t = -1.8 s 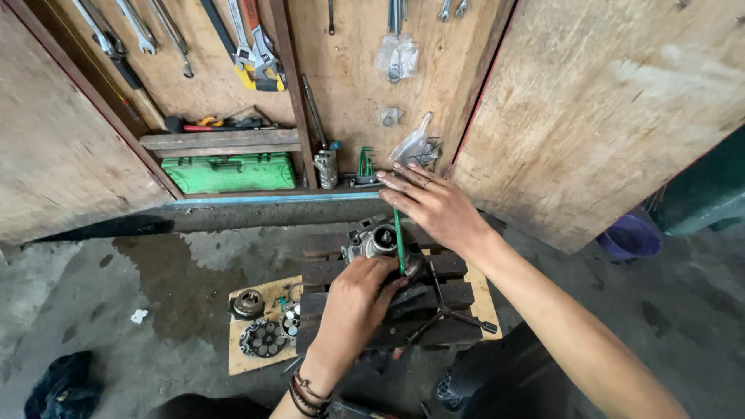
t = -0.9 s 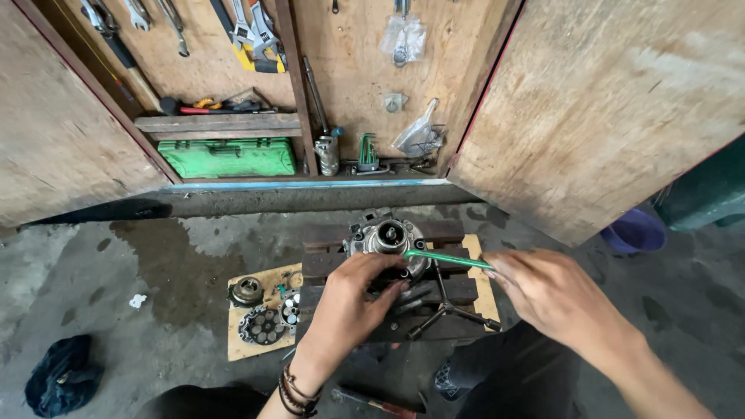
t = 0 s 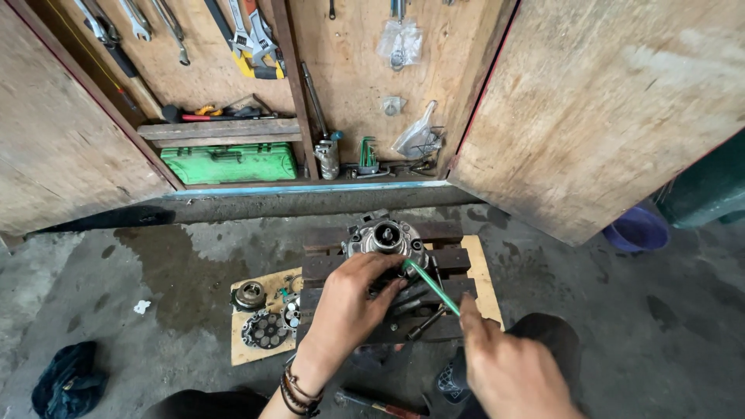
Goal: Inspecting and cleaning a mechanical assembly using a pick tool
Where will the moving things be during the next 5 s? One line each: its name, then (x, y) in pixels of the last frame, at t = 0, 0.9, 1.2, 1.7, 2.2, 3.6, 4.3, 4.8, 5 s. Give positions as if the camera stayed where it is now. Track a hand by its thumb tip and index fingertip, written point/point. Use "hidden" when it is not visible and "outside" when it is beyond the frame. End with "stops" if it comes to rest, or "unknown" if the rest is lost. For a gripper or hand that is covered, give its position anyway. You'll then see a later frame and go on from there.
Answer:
green hex key: (435, 289) (441, 264) (406, 231) (399, 233) (426, 231) (421, 309) (397, 320) (446, 278) (431, 242)
right hand: (487, 338)/(477, 293) (496, 276)/(478, 249) (422, 201)/(398, 189) (405, 191)/(383, 182) (459, 231)/(451, 219) (437, 353)/(441, 339) (380, 403)/(388, 373) (517, 303)/(496, 273) (477, 221)/(456, 206)

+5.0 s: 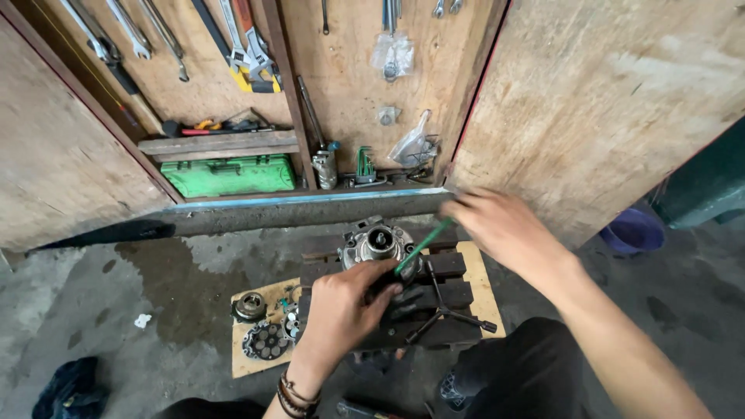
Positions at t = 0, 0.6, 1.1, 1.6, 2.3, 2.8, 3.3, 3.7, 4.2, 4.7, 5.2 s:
green hex key: (424, 243) (388, 234) (385, 240) (418, 243) (425, 297) (420, 304) (414, 243) (390, 242) (384, 242) (365, 246) (389, 274)
left hand: (392, 292)/(394, 264) (392, 281)/(388, 269) (392, 278)/(393, 266) (389, 282)/(395, 264) (382, 282)/(395, 264) (383, 286)/(402, 265) (389, 282)/(393, 260) (393, 283)/(388, 261) (391, 282)/(387, 265) (388, 283)/(382, 271) (379, 288)/(373, 291)
right hand: (469, 222)/(448, 208) (383, 194)/(365, 181) (353, 200)/(337, 188) (448, 208)/(441, 199) (450, 329)/(448, 323) (437, 337)/(438, 315) (445, 228)/(426, 211) (377, 213)/(362, 203) (368, 209)/(351, 201) (341, 221)/(333, 219) (325, 273)/(315, 279)

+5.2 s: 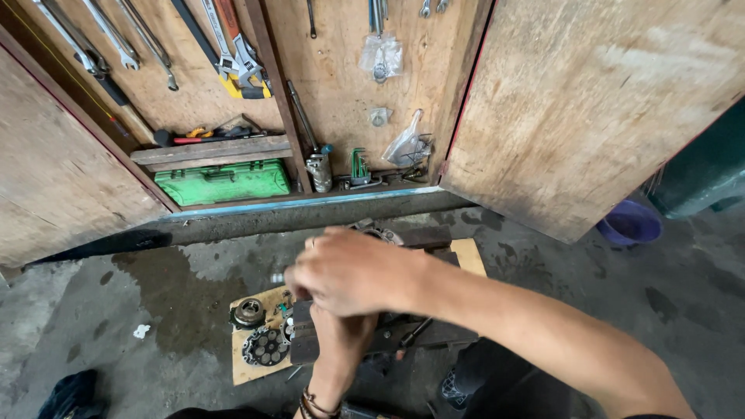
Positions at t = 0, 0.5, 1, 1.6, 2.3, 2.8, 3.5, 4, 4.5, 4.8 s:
green hex key: (380, 278) (414, 319) (428, 292) (441, 265) (529, 271) (459, 274) (446, 277) (437, 258) (441, 257) (445, 253)
long dark bolt: hidden hidden hidden hidden (506, 237) (469, 245) (435, 253) (431, 241) (432, 244) (433, 250)
left hand: (373, 291)/(368, 294) (390, 288)/(390, 273) (388, 281)/(391, 264) (431, 254)/(431, 237) (409, 251)/(406, 235) (325, 292)/(321, 282) (322, 303)/(319, 290) (323, 304)/(321, 294) stops
right hand: (318, 279)/(308, 285) (394, 406)/(368, 390) (452, 350)/(436, 329) (420, 282)/(411, 274) (510, 269)/(514, 285) (451, 281)/(457, 286) (442, 286)/(450, 287) (434, 269)/(440, 261) (434, 268)/(441, 263) (438, 264)/(446, 264)

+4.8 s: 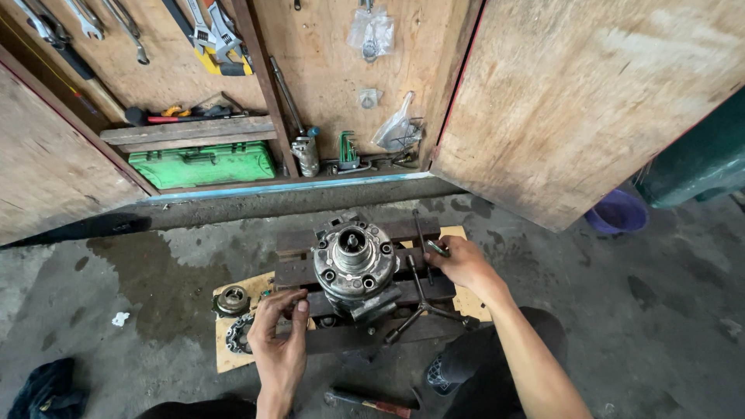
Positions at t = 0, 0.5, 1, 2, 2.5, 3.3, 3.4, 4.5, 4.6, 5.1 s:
green hex key: (436, 247) (445, 238) (452, 277) (372, 279) (358, 303) (323, 319) (323, 319) (319, 314) stops
left hand: (306, 305)/(305, 294) (313, 311)/(307, 300) (345, 315)/(299, 260) (336, 273)/(342, 259) (341, 270)/(350, 261) (339, 268)/(349, 263) (341, 268)/(352, 263) (331, 279)/(351, 262) stops
right hand: (429, 258)/(437, 258) (446, 253)/(443, 248) (474, 260)/(476, 254) (394, 300)/(400, 278) (361, 336)/(359, 318) (309, 343)/(307, 324) (307, 344)/(305, 322) (302, 332)/(293, 313) stops

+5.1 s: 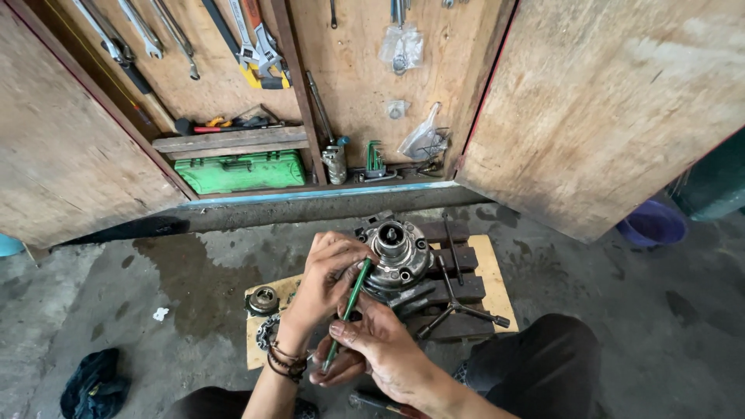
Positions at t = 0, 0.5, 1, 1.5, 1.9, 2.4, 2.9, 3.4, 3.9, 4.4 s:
green hex key: (349, 308) (350, 303) (333, 292) (339, 304) (341, 298) (351, 289) (368, 284) (404, 275) (391, 281) (364, 314)
left hand: (363, 273)/(375, 260) (365, 267)/(374, 254) (364, 279)/(374, 254) (375, 285)/(382, 257) (375, 275)/(383, 258) (376, 242)/(386, 196) (406, 259)/(413, 248) (421, 262)/(419, 251) (417, 256)/(422, 244) (343, 196)/(380, 194)
right hand: (334, 329)/(325, 304) (341, 318)/(329, 311) (310, 305)/(307, 302) (321, 319)/(313, 308) (324, 312)/(313, 323) (340, 288)/(330, 316) (357, 299)/(351, 325) (426, 286)/(438, 306) (410, 296)/(410, 310) (367, 320)/(350, 321)

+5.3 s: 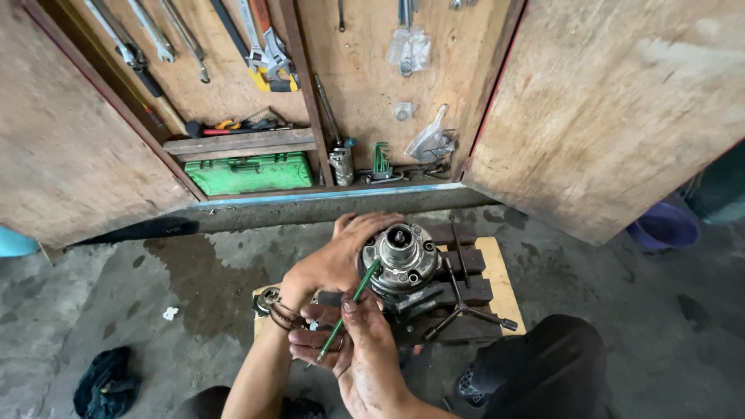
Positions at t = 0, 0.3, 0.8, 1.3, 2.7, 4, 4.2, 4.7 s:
green hex key: (353, 303) (355, 309) (363, 314) (379, 312) (424, 255) (432, 274) (432, 280) (427, 294)
left hand: (364, 278)/(401, 220) (384, 282)/(402, 226) (402, 302)/(396, 225) (412, 293)/(367, 222) (420, 299)/(375, 234) (412, 298)/(370, 229) (406, 296)/(372, 231) (400, 282)/(421, 261)
right hand: (354, 304)/(341, 291) (358, 311)/(345, 300) (364, 315)/(353, 303) (382, 315)/(366, 309) (448, 245)/(441, 235) (465, 299)/(463, 285) (459, 312)/(455, 286) (449, 338)/(450, 301)

